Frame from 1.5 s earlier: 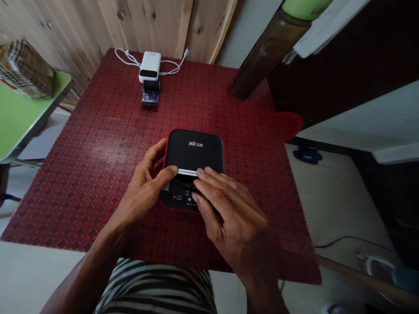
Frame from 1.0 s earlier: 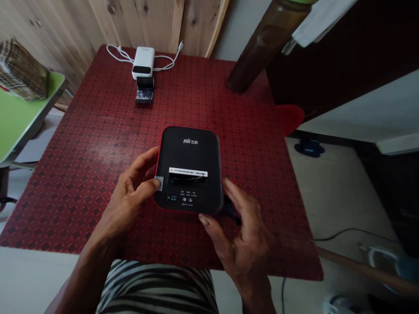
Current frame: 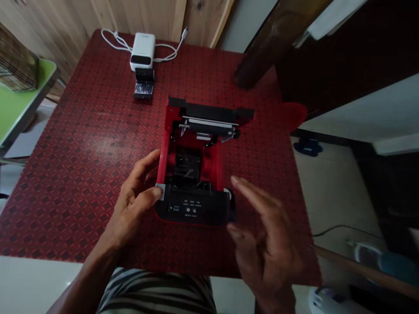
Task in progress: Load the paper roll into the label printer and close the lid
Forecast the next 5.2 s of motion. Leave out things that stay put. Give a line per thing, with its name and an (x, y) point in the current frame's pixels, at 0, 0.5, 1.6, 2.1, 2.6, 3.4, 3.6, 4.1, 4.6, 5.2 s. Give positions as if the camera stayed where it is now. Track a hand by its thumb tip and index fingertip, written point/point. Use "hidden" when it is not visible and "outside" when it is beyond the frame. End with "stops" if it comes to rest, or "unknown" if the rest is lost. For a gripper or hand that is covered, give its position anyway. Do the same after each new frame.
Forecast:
black roll with thin white rim: (188, 164) (185, 158) (244, 164) (233, 168) stops
black roll with thick white rim: (228, 195) (228, 195) (228, 195) (228, 195) (233, 197) (185, 166) (185, 165) (183, 170) (187, 177) (187, 177)
left hand: (160, 185)/(161, 152) (161, 186)/(161, 154) (159, 184)/(160, 154) (160, 182)/(161, 153) (162, 186)/(162, 153) (161, 186)/(161, 155) (160, 186)/(161, 155) (157, 182)/(158, 153) (174, 115)/(172, 131) (170, 158)/(162, 138)
right hand: (223, 215)/(235, 181) (192, 159)/(177, 159) (232, 167)/(238, 158) (237, 190)/(237, 179) (230, 204)/(228, 191) (197, 161)/(187, 167) (194, 159)/(186, 165) (194, 178)/(182, 185) (205, 189)/(195, 197) (207, 206)/(193, 206)

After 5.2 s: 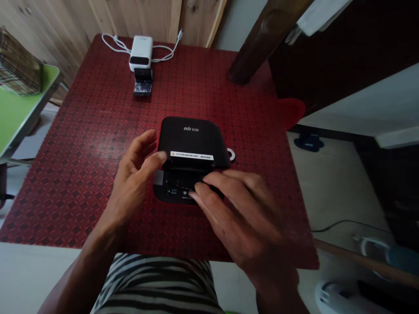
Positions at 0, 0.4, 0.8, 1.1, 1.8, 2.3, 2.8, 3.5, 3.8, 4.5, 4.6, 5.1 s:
black roll with thick white rim: (184, 162) (184, 162) (184, 162) (184, 162) (184, 162) (184, 162) (184, 162) (182, 153) (181, 152) (269, 190) (252, 203) (219, 196)
left hand: (167, 144)/(159, 128) (167, 150)/(162, 132) (170, 160)/(166, 137) (170, 159)/(165, 138) (161, 173)/(161, 149) (162, 171)/(162, 149) (163, 173)/(165, 151) (169, 183)/(162, 150) (169, 181)/(162, 150) (168, 180)/(162, 149) stops
right hand: (203, 188)/(189, 188) (205, 187)/(194, 189) (201, 186)/(193, 189) (195, 185)/(190, 185) (197, 210)/(233, 181) (203, 207)/(238, 180) (200, 205)/(234, 182) (191, 152)/(181, 158) (187, 150)/(177, 155) (254, 196)/(260, 180) (242, 206)/(244, 191) (229, 204)/(224, 182)

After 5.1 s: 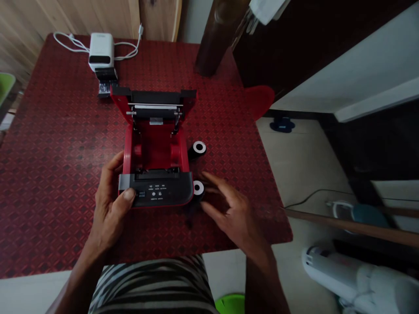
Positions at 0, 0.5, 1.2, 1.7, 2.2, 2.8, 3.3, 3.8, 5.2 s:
black and red label printer: (156, 160) (156, 161) (155, 163) (155, 162) (155, 161) (147, 162) (155, 161) (154, 162) (158, 162)
black roll with thin white rim: (198, 150) (199, 149) (153, 154) (156, 152) (150, 155) (156, 157) stops
left hand: (133, 183)/(129, 153) (135, 183)/(130, 152) (136, 185)/(129, 154) (137, 185)/(129, 154) (129, 186)/(128, 156) (118, 108)/(119, 121) (132, 164)/(127, 140) (134, 164)/(130, 140) (132, 173)/(128, 144)
right hand: (206, 197)/(198, 176) (193, 156)/(195, 147) (164, 155)/(154, 157) (162, 150)/(153, 152) (159, 163)/(148, 174) (169, 179)/(150, 180) (164, 181)/(154, 181) (170, 186)/(156, 177) (175, 201)/(197, 161)

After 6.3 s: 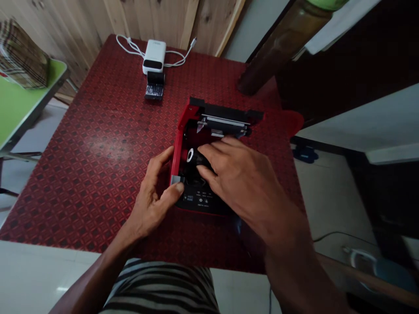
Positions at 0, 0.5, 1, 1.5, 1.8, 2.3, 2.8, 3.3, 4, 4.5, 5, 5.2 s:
black roll with thin white rim: (198, 157) (297, 151) (243, 154) stops
black roll with thick white rim: (238, 205) (238, 205) (238, 205) (238, 205) (252, 203) (198, 163) (195, 159) (198, 165) hidden hidden hidden hidden
left hand: (185, 180)/(177, 148) (182, 180)/(176, 148) (183, 179)/(179, 147) (182, 178)/(178, 148) (185, 179)/(179, 148) (184, 182)/(178, 148) (184, 180)/(177, 148) (189, 130)/(186, 108) (188, 163)/(175, 138) (191, 164)/(182, 140) (179, 178)/(176, 151) (181, 176)/(177, 150)
right hand: (202, 160)/(195, 162) (272, 154)/(287, 150) (229, 158)/(235, 154) (237, 208)/(232, 192) (246, 206)/(242, 193) (207, 165)/(194, 166) (201, 163)/(188, 160) (205, 171)/(200, 182) (214, 190)/(207, 193) (213, 190)/(206, 191) (219, 216)/(243, 189) (202, 212)/(220, 187)

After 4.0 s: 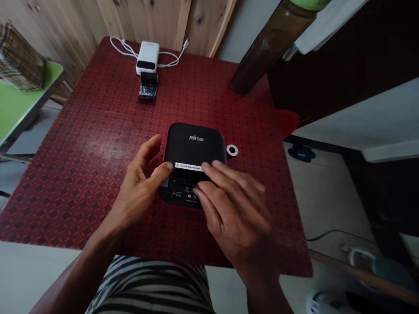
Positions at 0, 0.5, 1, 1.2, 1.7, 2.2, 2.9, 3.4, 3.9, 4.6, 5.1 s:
black roll with thin white rim: (231, 151) (231, 151) (231, 151) (231, 151) (231, 151) (231, 151) (231, 151) (231, 151) (231, 151) (233, 152) (311, 193)
black roll with thick white rim: hidden hidden hidden hidden hidden (190, 163) (186, 155) (236, 163) (228, 192) stops
left hand: (177, 160)/(166, 136) (180, 160)/(172, 138) (168, 174)/(167, 148) (170, 172)/(167, 147) (171, 171)/(169, 147) (168, 175)/(166, 148) (172, 178)/(166, 147) stops
right hand: (202, 186)/(195, 188) (201, 186)/(194, 186) (209, 212)/(232, 185) (194, 208)/(212, 184) (194, 205)/(203, 189) (195, 210)/(210, 184) (190, 157)/(181, 160) (234, 171)/(233, 158) (221, 196)/(220, 185) (220, 159)/(227, 147) (262, 187)/(280, 152)

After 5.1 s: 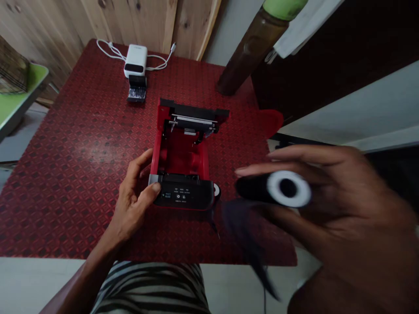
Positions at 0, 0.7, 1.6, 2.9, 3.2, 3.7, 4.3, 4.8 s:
black roll with thin white rim: (275, 188) (177, 157) (176, 162) hidden hidden hidden (179, 160) (176, 155)
left hand: (160, 180)/(155, 150) (161, 180)/(155, 152) (165, 109)/(165, 108) (157, 171)/(156, 147) (157, 176)/(157, 149) (160, 174)/(158, 149) (155, 176)/(155, 150) (157, 177)/(155, 152)
right hand: (243, 184)/(256, 152) (180, 160)/(170, 161) (189, 174)/(179, 178) (210, 192)/(204, 176) (196, 210)/(219, 181) (194, 205)/(224, 175) (202, 205)/(217, 174) (183, 156)/(171, 155)

